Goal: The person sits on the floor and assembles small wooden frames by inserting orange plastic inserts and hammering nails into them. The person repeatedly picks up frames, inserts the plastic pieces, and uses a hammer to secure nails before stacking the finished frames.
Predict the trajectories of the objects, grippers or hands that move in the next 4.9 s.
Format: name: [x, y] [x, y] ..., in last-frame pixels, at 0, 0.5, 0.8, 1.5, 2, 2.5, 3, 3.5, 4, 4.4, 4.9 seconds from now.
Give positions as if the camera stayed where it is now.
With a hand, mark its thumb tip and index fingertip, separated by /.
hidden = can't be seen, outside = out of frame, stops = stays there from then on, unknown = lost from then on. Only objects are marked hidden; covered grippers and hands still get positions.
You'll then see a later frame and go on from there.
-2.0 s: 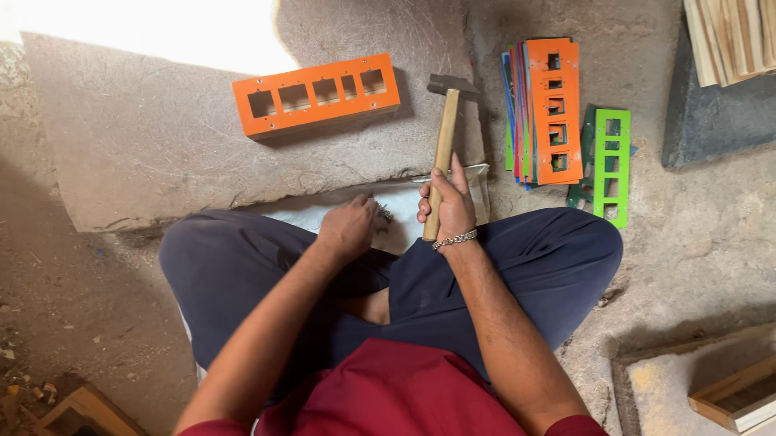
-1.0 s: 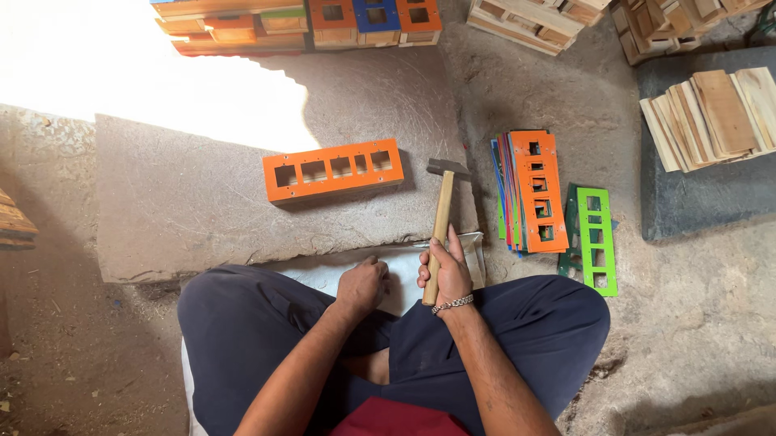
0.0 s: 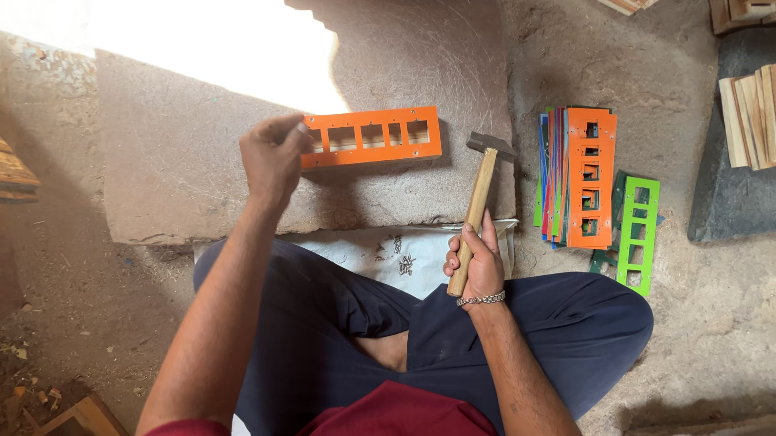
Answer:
wooden-handled hammer: [478, 206] [474, 202] [473, 199] [354, 158] [339, 146] [336, 142] [344, 142] [320, 142] [329, 139] [367, 157] [486, 216]
wooden frame with orange faceplate: [366, 137] [366, 137] [366, 137] [366, 137] [366, 137] [366, 137] [366, 137] [366, 137] [366, 137] [366, 137] [347, 112]
left hand: [301, 131]/[304, 124] [313, 112]/[309, 120] [315, 117]/[310, 124] [308, 117]/[305, 122] [303, 117]/[277, 87] [302, 117]/[268, 85] [291, 120]/[254, 85] [273, 129]/[251, 94] [272, 126]/[250, 94] [275, 124]/[253, 90] [338, 161]/[298, 104]
right hand: [469, 226]/[476, 201] [469, 224]/[475, 199] [460, 224]/[476, 197] [366, 219]/[378, 176] [357, 204]/[359, 162] [355, 202]/[357, 159] [358, 197]/[366, 150] [342, 194]/[343, 154] [350, 197]/[344, 154] [377, 218]/[386, 176] [466, 239]/[496, 209]

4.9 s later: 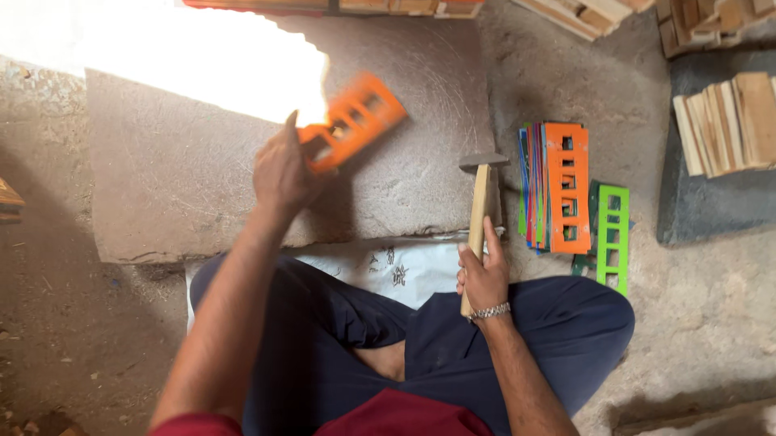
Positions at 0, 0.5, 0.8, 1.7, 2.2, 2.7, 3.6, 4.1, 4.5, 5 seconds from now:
wooden-handled hammer: [478, 224] [480, 219] [476, 218] [459, 223] [461, 220] [459, 212] [438, 171] [428, 164] [430, 158] [488, 106]
wooden frame with orange faceplate: [342, 128] [339, 169] [334, 160] stops
left hand: [337, 175]/[298, 121] [347, 196]/[346, 135] [393, 204]/[381, 151] [418, 272]/[415, 268] [384, 141]/[389, 138] [389, 134]/[389, 134] [386, 133]/[377, 116] [385, 135]/[363, 112] [384, 135]/[361, 112] [362, 133]/[352, 102]
right hand: [460, 247]/[486, 217] [463, 242]/[488, 212] [459, 246]/[483, 213] [449, 254]/[468, 219] [450, 251]/[469, 216] [448, 244]/[466, 211] [439, 226]/[453, 184] [432, 222]/[444, 182] [432, 221]/[444, 182] [478, 195]/[508, 158]

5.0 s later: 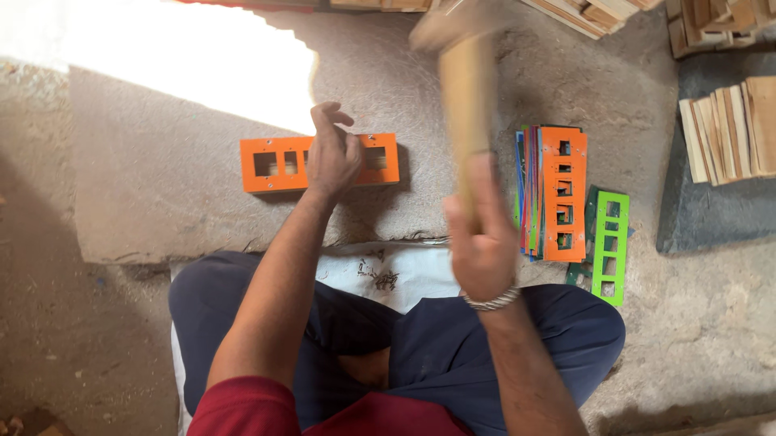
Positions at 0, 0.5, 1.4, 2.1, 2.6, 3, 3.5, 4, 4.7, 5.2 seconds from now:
wooden-handled hammer: [468, 115] [428, 131] [417, 157] [453, 242] [452, 243] [449, 242] [443, 237] [431, 229] [303, 190] [291, 174]
left hand: [346, 137]/[335, 105] [340, 136]/[332, 106] [342, 135]/[333, 110] [394, 258]/[390, 255] [389, 290]/[387, 283] [392, 282]/[391, 279] [253, 143]/[259, 142] [264, 138]/[262, 146] [261, 140]/[258, 142] [251, 143]/[220, 115]
right hand: [457, 208]/[488, 170] [424, 215]/[447, 180] [411, 220]/[424, 183] [444, 259]/[455, 231] [444, 262]/[456, 233] [440, 261]/[450, 232] [434, 258]/[446, 228] [417, 262]/[440, 226] [319, 246]/[321, 202] [313, 229]/[308, 187]

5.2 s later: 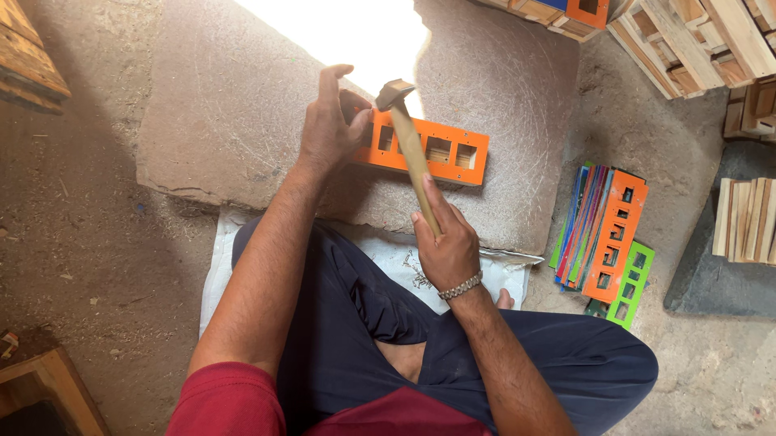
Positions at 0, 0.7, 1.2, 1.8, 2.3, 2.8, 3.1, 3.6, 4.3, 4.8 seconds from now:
wooden-handled hammer: [413, 155] [429, 144] [402, 148] [463, 119] [415, 148] [531, 209] [559, 184] [560, 168] [568, 176] [549, 196]
wooden frame with orange faceplate: [413, 147] [413, 147] [413, 147] [413, 147] [413, 147] [415, 148] [418, 150] outside outside outside
left hand: [366, 109]/[350, 71] [353, 111]/[336, 64] [341, 111]/[332, 74] [342, 112]/[334, 73] [347, 108]/[338, 72] [405, 141]/[398, 99] [439, 178]/[456, 118] [618, 2]/outside [539, 197]/[543, 190] [457, 198]/[436, 199]
right hand: [416, 216]/[428, 174] [430, 209]/[452, 164] [417, 205]/[428, 168] [433, 208]/[459, 174] [421, 212]/[431, 170] [512, 235]/[542, 199] [533, 228]/[566, 178] [534, 245]/[549, 174] [535, 251]/[559, 180] [536, 237]/[546, 225]

